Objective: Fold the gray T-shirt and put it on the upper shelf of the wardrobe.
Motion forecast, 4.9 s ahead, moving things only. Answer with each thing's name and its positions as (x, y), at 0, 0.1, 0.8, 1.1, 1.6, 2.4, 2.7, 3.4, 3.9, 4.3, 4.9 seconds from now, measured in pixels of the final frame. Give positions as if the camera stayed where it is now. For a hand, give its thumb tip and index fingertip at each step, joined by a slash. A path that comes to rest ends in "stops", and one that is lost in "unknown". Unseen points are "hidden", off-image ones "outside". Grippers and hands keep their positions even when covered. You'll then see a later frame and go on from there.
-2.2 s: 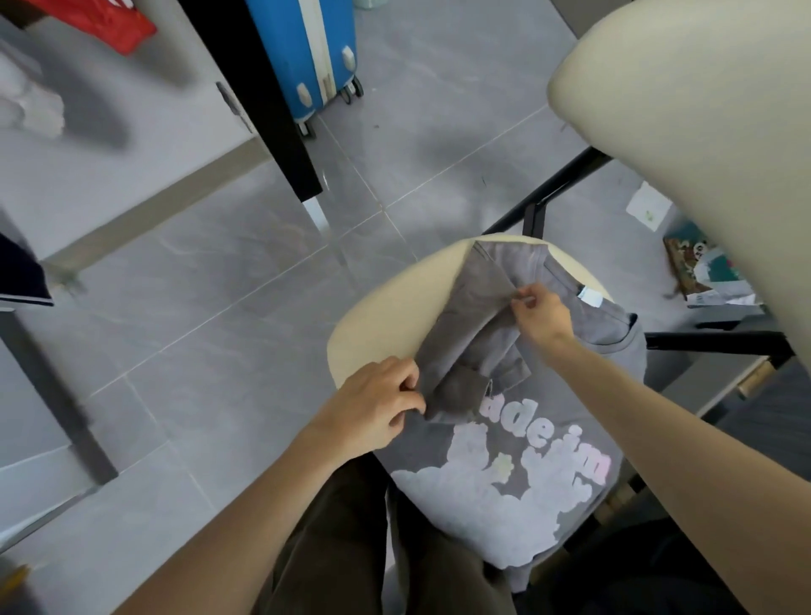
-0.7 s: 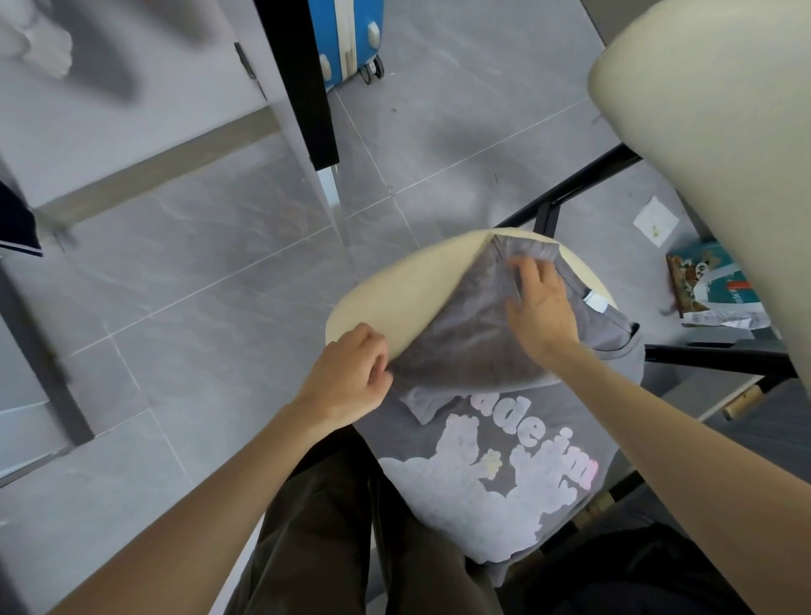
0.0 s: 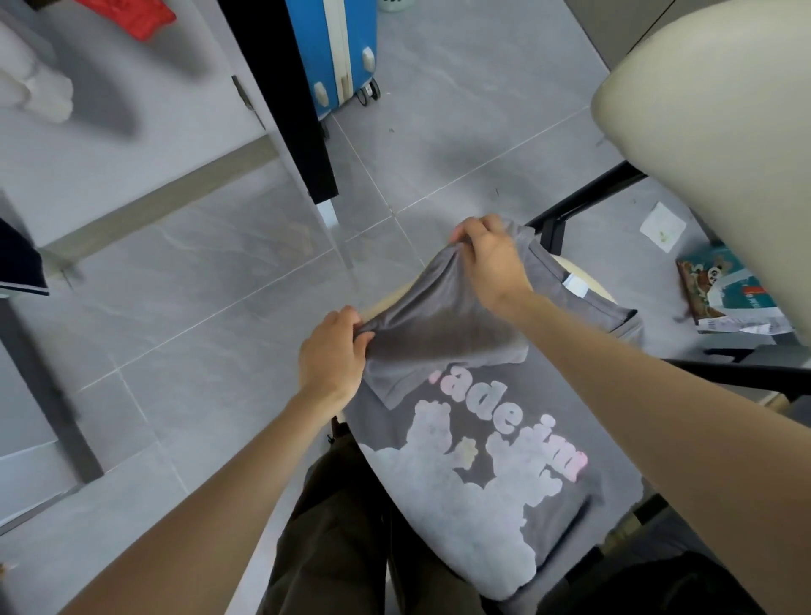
gray printed T-shirt: (494, 406) (493, 403) (495, 415) (515, 417) (494, 398) (531, 416) (549, 426) (596, 470) (570, 454) (616, 474) (529, 416)
left hand: (365, 324)/(356, 330) (347, 315)/(345, 311) (399, 399)/(367, 384) (433, 408)/(418, 375) (574, 433)/(596, 426) (569, 403)/(574, 390) (626, 425)/(637, 413) (657, 484)/(694, 488) (633, 488)/(642, 483) (680, 430)/(705, 438) (566, 465)/(559, 386)
right hand: (470, 245)/(454, 239) (471, 259)/(451, 240) (511, 325)/(521, 327) (576, 366)/(582, 355) (629, 459)/(627, 471) (617, 478)/(661, 485) (635, 500)/(646, 512) outside outside (714, 605)/outside (602, 495)/(611, 475)

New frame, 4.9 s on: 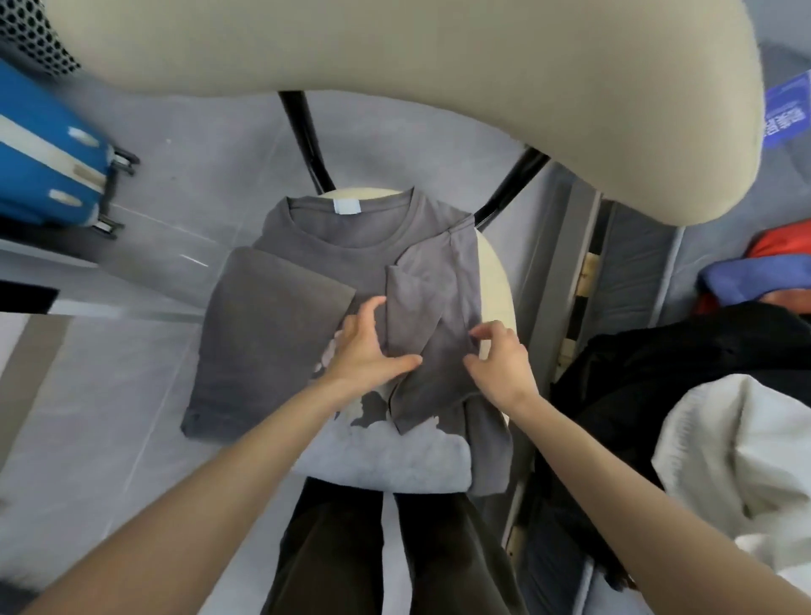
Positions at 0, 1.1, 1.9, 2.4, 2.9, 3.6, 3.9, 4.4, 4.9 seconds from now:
gray printed T-shirt: (361, 342) (366, 343) (365, 341) (359, 333) (355, 338) (346, 340) (338, 311) (349, 371) (354, 381)
left hand: (419, 356)/(383, 298) (400, 373)/(393, 355) (342, 313)/(344, 288) (339, 281)/(336, 277) (304, 287)/(285, 197) (288, 239)/(267, 237) (258, 160)/(251, 170) (246, 346)/(291, 315) (263, 426)/(303, 385)
right hand: (468, 356)/(471, 334) (480, 353)/(495, 313) (421, 314)/(409, 283) (413, 283)/(411, 284) (439, 283)/(442, 198) (450, 240)/(452, 228) (472, 183)/(467, 174) (472, 326)/(461, 312) (472, 413)/(442, 400)

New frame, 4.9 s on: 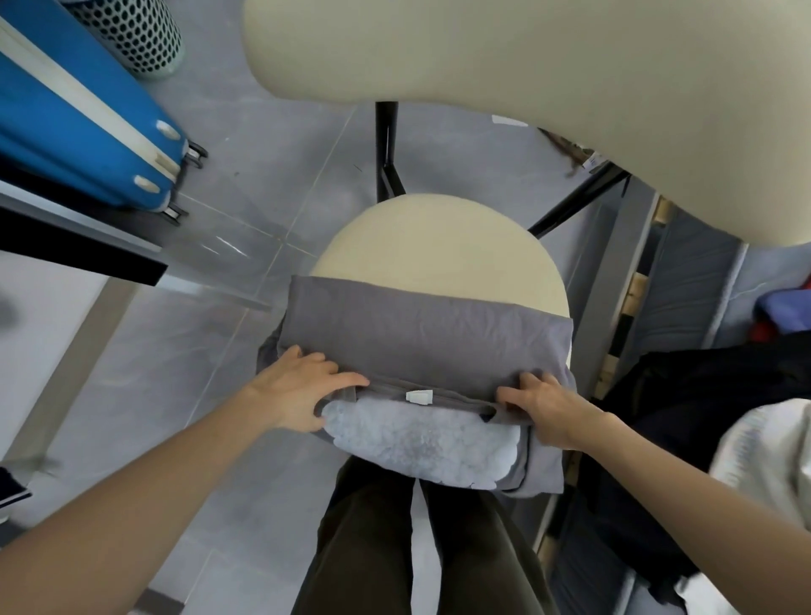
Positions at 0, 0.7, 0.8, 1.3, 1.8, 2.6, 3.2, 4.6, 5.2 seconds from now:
gray printed T-shirt: (418, 374) (423, 375) (423, 376) (425, 346) (429, 358) (435, 388) (435, 386) (439, 291) (445, 344)
left hand: (333, 408)/(370, 373) (369, 296)/(371, 275) (359, 298)/(361, 281) (329, 234)/(337, 218) (314, 258)/(327, 231) (337, 399)/(370, 352) (422, 364)/(422, 308) (339, 254)/(365, 223) (419, 341)/(431, 297)
right hand: (529, 415)/(497, 400) (500, 319)/(502, 291) (504, 327)/(509, 303) (538, 270)/(551, 260) (562, 288)/(571, 278) (552, 429)/(563, 399) (472, 390)/(464, 328) (544, 255)/(539, 232) (496, 357)/(481, 311)

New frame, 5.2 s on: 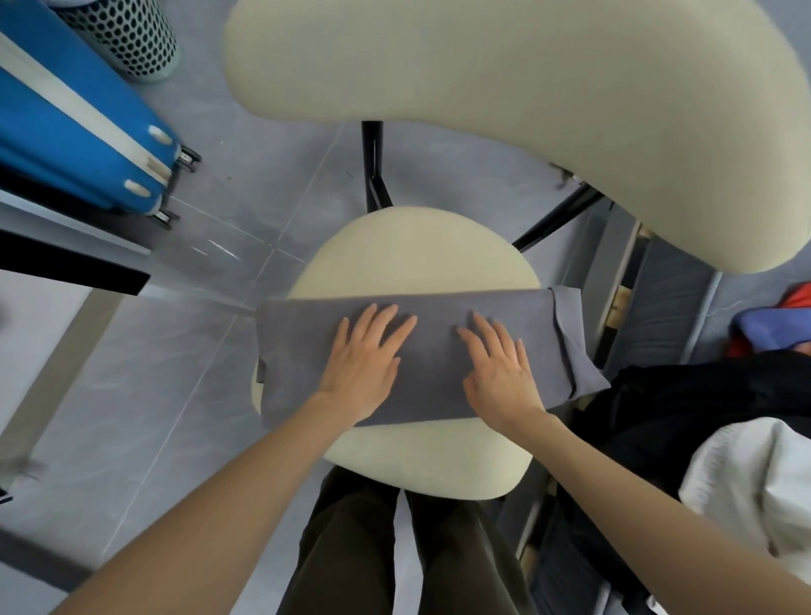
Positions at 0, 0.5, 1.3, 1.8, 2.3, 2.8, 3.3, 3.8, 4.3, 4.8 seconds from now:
gray printed T-shirt: (424, 358) (414, 355) (417, 355) (426, 359) (444, 357) (430, 359) (424, 360) (426, 379) (419, 415) (502, 228)
left hand: (398, 354)/(411, 310) (452, 339)/(462, 299) (498, 343)/(512, 300) (518, 386)/(521, 333) (445, 321)/(450, 282) (392, 320)/(386, 309) (413, 292)/(400, 297) (413, 341)/(378, 241) (365, 351)/(366, 310) (380, 302)/(360, 266)
right hand: (475, 370)/(461, 324) (562, 316)/(569, 287) (609, 298)/(597, 311) (629, 357)/(625, 376) (523, 379)/(546, 377) (472, 362)/(511, 347) (465, 309)/(468, 320) (478, 340)/(520, 285) (508, 366)/(501, 345) (646, 295)/(651, 306)

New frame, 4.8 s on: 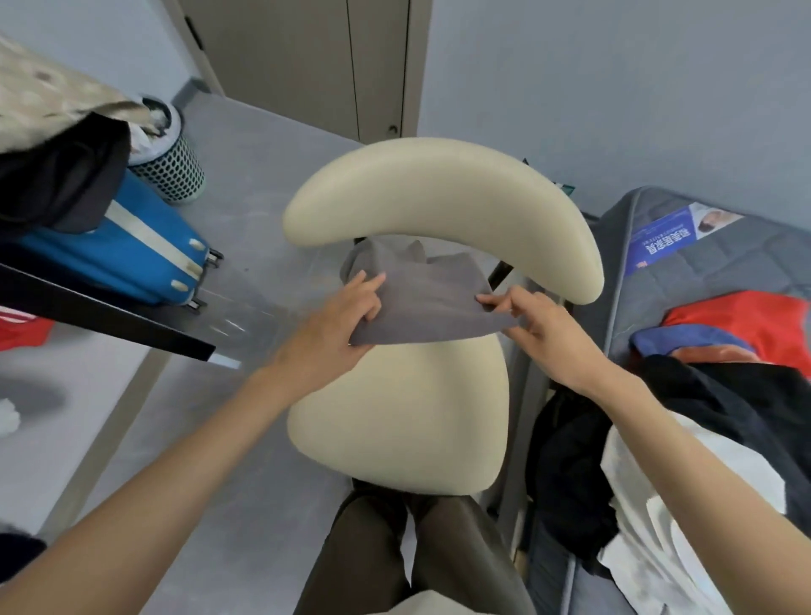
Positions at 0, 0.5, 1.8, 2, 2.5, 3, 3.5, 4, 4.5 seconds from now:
gray printed T-shirt: (428, 298) (423, 402) (433, 369) (436, 372) (439, 371) (436, 375) (442, 379) (426, 389) (343, 464)
left hand: (375, 339)/(365, 321) (383, 464)/(385, 445) (393, 361)/(390, 369) (402, 350)/(394, 357) (429, 353)/(430, 328) (430, 366)/(428, 342) (424, 352)/(402, 334) (396, 358)/(379, 350) (279, 464)/(237, 451)
right hand: (497, 322)/(500, 326) (482, 459)/(488, 454) (471, 367)/(468, 364) (475, 382)/(470, 380) (467, 373)/(467, 341) (445, 373)/(456, 351) (464, 364)/(492, 354) (447, 363)/(464, 338) (349, 416)/(345, 368)

